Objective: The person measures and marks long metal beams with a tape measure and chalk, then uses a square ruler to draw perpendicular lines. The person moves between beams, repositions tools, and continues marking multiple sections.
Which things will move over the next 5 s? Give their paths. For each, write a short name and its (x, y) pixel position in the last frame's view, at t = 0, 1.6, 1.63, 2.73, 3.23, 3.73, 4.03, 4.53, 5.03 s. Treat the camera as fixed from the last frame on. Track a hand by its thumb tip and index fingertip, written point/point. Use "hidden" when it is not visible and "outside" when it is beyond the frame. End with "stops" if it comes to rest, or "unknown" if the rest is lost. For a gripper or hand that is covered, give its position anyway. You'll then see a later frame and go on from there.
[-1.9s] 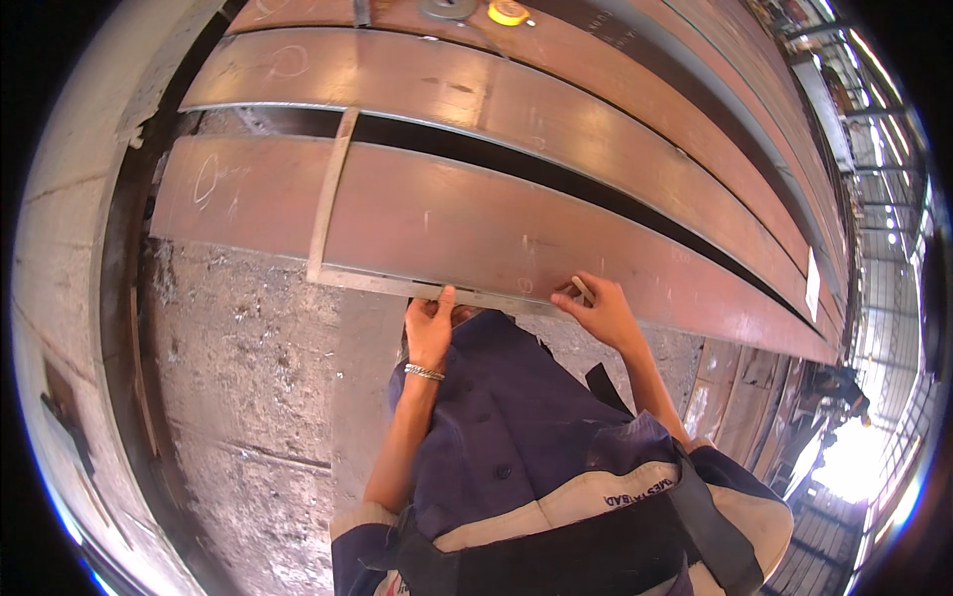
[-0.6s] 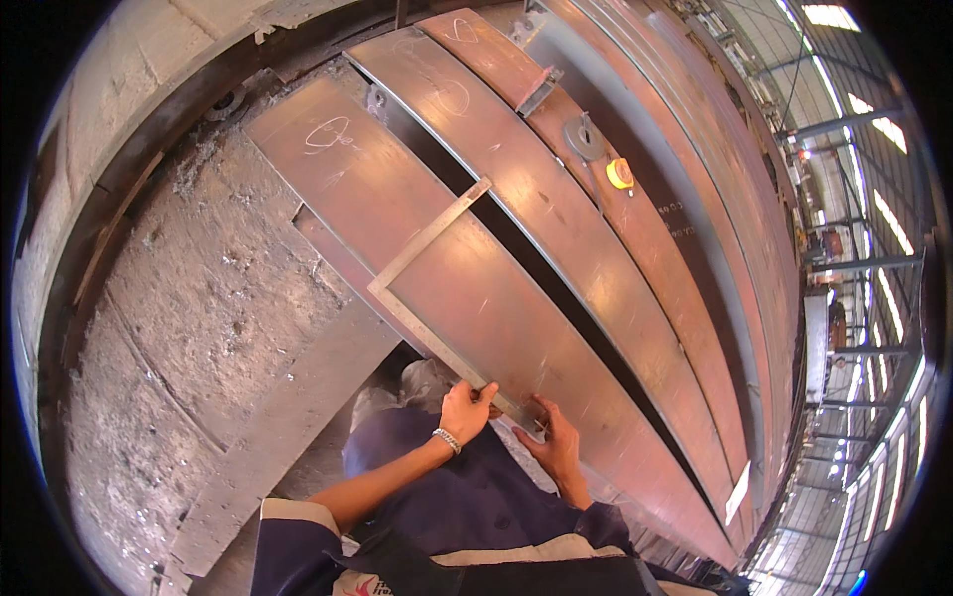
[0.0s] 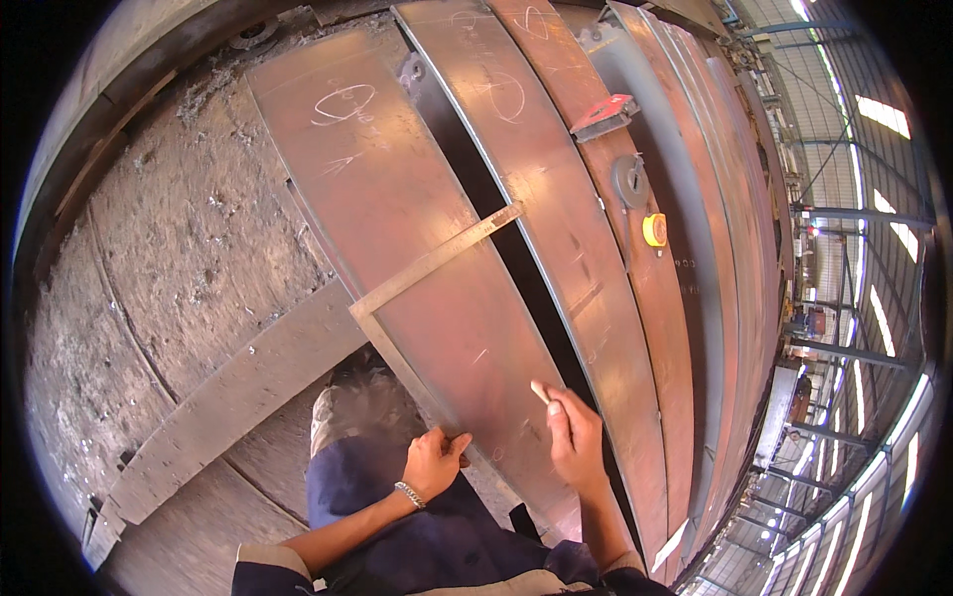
L-shaped metal square ruler: (362, 311) (361, 322) (361, 322) (362, 313) (376, 319) (388, 336) (399, 356) (400, 361) (400, 366)
white chalk stick: (542, 393) (415, 270) (413, 270) (466, 232) (576, 322) (562, 385) (561, 401) (556, 407) (550, 403)
left hand: (469, 436)/(455, 447) (468, 441)/(458, 456) (468, 441)/(459, 455) (467, 433)/(460, 445) (478, 441)/(462, 455) (487, 456)/(474, 463) (499, 467)/(482, 477) (497, 467)/(483, 479) (497, 469)/(490, 477)
right hand: (551, 404)/(542, 382) (465, 279)/(430, 258) (463, 280)/(428, 259) (494, 236)/(480, 220) (596, 334)/(590, 319) (577, 393)/(575, 380) (574, 410)/(573, 398) (571, 415)/(568, 403) (567, 411)/(561, 399)

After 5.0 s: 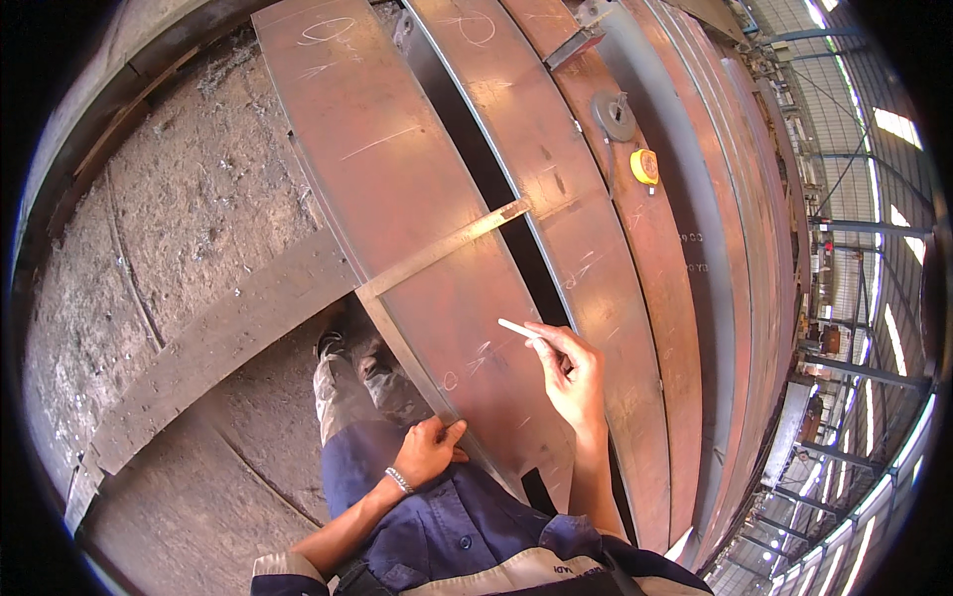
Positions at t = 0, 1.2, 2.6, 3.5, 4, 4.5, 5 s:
L-shaped metal square ruler: (366, 294) (383, 308) (409, 327) (417, 350) (416, 359) (413, 365) (410, 366)
white chalk stick: (518, 328) (400, 265) (529, 289) (546, 373) (530, 359) (518, 346) (516, 343)
left hand: (463, 421)/(457, 435) (471, 433)/(459, 444) (488, 456)/(473, 465) (501, 466)/(486, 474) (506, 467)/(483, 484) stops
right hand: (539, 339)/(531, 323) (451, 278)/(416, 254) (562, 304)/(548, 284) (571, 380)/(564, 370) (559, 367)/(549, 356) (546, 353)/(535, 342) (544, 350)/(533, 339)

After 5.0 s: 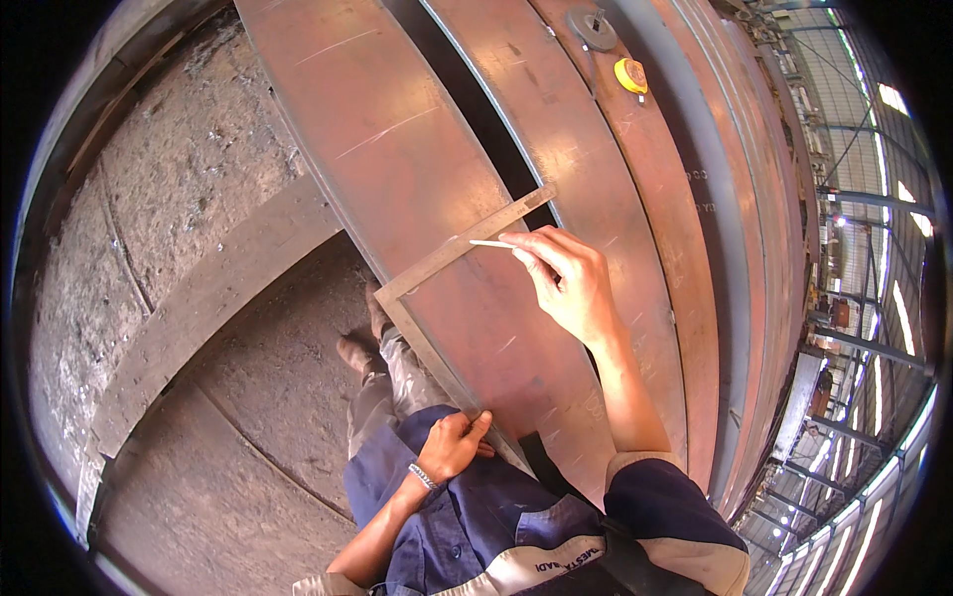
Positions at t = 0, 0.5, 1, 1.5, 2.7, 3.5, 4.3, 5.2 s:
L-shaped metal square ruler: (386, 297) (387, 296) (388, 294) (385, 293) (421, 309) (430, 343) (433, 353) (429, 354)
white chalk stick: (491, 243) (461, 246) (414, 267) (490, 213) (579, 359) (549, 362) (538, 348) (543, 353)
left hand: (489, 413)/(479, 439) (488, 413)/(479, 439) (488, 411)/(481, 436) (487, 410)/(480, 436) (512, 423)/(495, 440) (522, 451)/(504, 468) (525, 457)/(507, 472) (522, 454)/(509, 475)
right hand: (527, 252)/(511, 236) (500, 250)/(478, 235) (460, 270)/(429, 253) (531, 211)/(511, 198) (595, 376)/(596, 367) (568, 371)/(566, 363) (557, 359)/(556, 348) (565, 360)/(560, 352)

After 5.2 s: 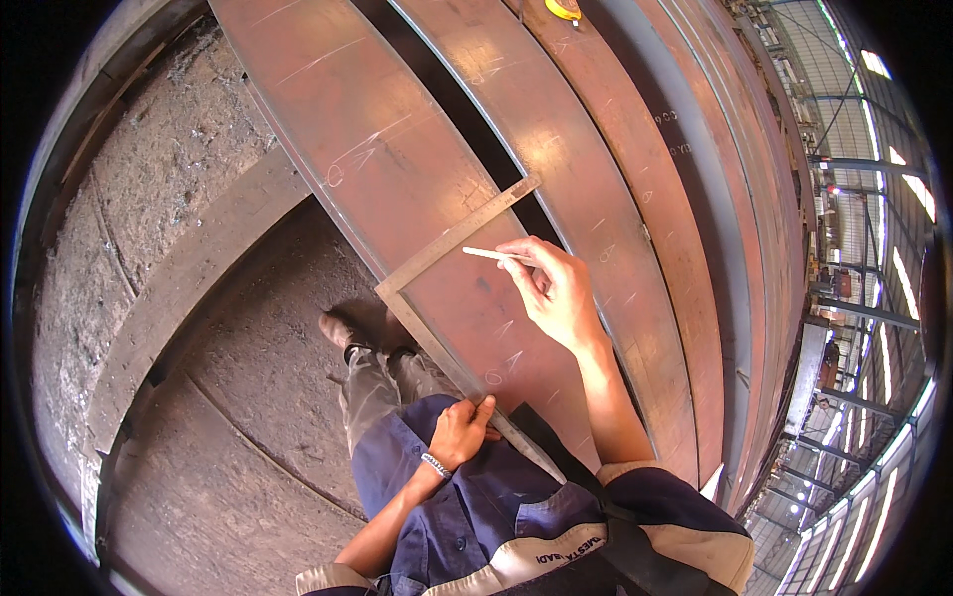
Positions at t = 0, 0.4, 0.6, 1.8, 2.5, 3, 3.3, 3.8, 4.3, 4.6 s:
L-shaped metal square ruler: (386, 291) (390, 289) (391, 288) (374, 83) outside outside outside outside (362, 10) (366, 27)
white chalk stick: (485, 253) (419, 256) (417, 254) (626, 254) (504, 186) (507, 158) (500, 159) (502, 168) (495, 174) (497, 180)
left hand: (493, 398)/(483, 426) (495, 396)/(480, 425) (494, 396)/(482, 425) (514, 223)/(499, 242) (437, 84)/(429, 112) (435, 75)/(421, 92) (428, 62)/(401, 70) (423, 57)/(404, 71) (421, 67)/(397, 75) (421, 75)/(401, 83)
right hand: (512, 260)/(505, 251) (466, 265)/(445, 247) (464, 262)/(434, 243) (626, 270)/(632, 268) (480, 196)/(506, 200) (479, 163)/(508, 171) (480, 165)/(508, 172) (488, 166)/(508, 164) (487, 176)/(500, 169) (491, 186)/(502, 176)

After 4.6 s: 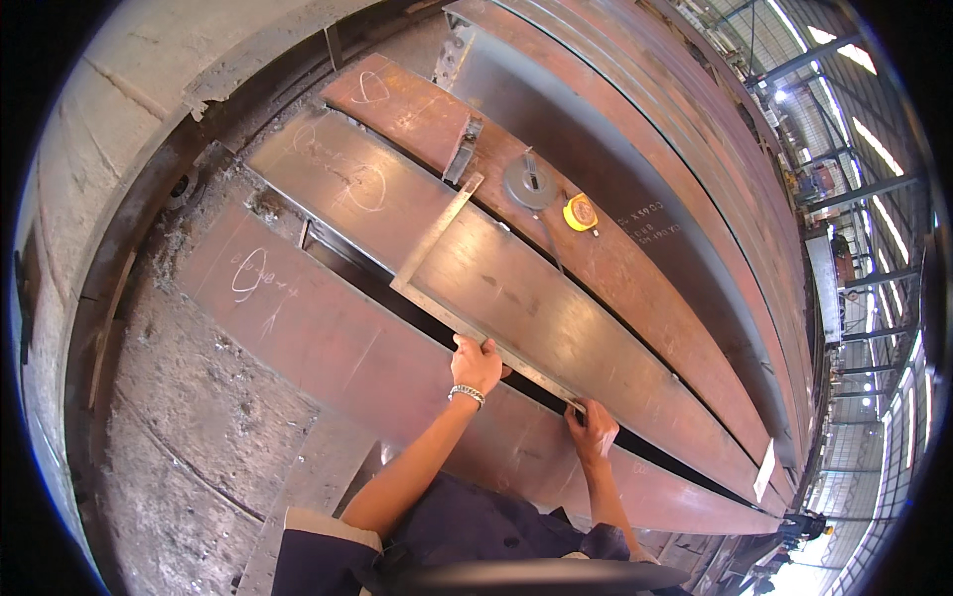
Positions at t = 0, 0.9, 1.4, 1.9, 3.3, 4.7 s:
L-shaped metal square ruler: (401, 285) (406, 310) (400, 302) (400, 300) (421, 310) (431, 317)
white chalk stick: (576, 405) (584, 415) (577, 399) (431, 242) (530, 245) (577, 359)
left hand: (488, 340)/(470, 345) (497, 356)/(483, 362) (495, 350)/(486, 362) (490, 350)/(484, 360) (508, 359)/(505, 367) (519, 369)/(511, 361)
right hand: (572, 409)/(580, 404) (576, 417)/(587, 408) (566, 401)/(575, 391) (460, 245)/(456, 237) (551, 261)/(550, 251) (586, 372)/(589, 369)

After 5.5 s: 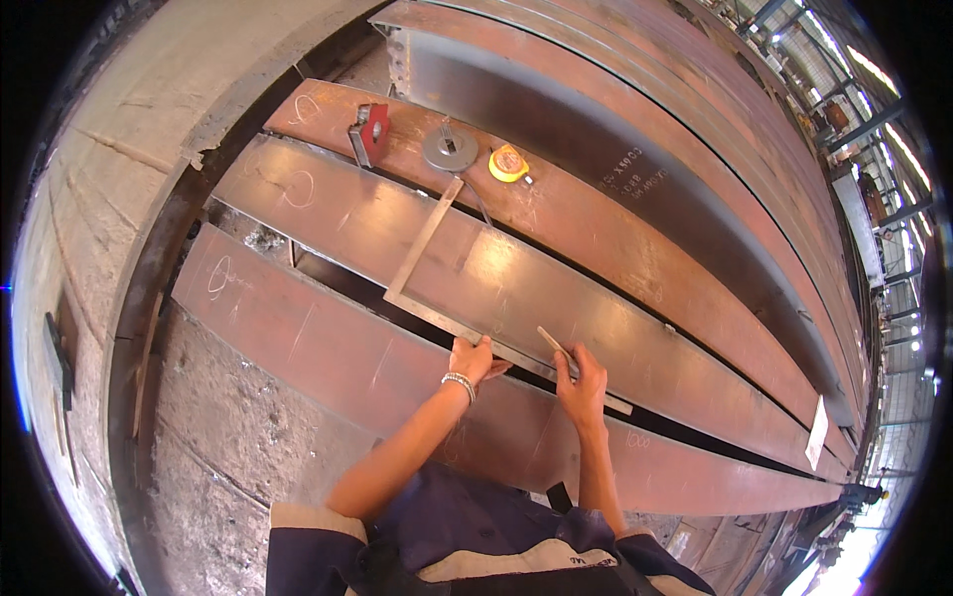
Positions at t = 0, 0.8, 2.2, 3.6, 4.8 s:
L-shaped metal square ruler: (395, 295) (398, 298) (425, 320) (415, 321) (416, 322)
white chalk stick: (552, 343) (602, 344) (522, 315) (440, 256) (443, 215)
left hand: (486, 334)/(479, 342) (495, 338)/(486, 346) (508, 348)/(510, 363) stops
right hand: (563, 354)/(566, 352) (606, 359)/(606, 357) (530, 330)/(534, 325) (473, 263)/(454, 248) (448, 211)/(462, 207)

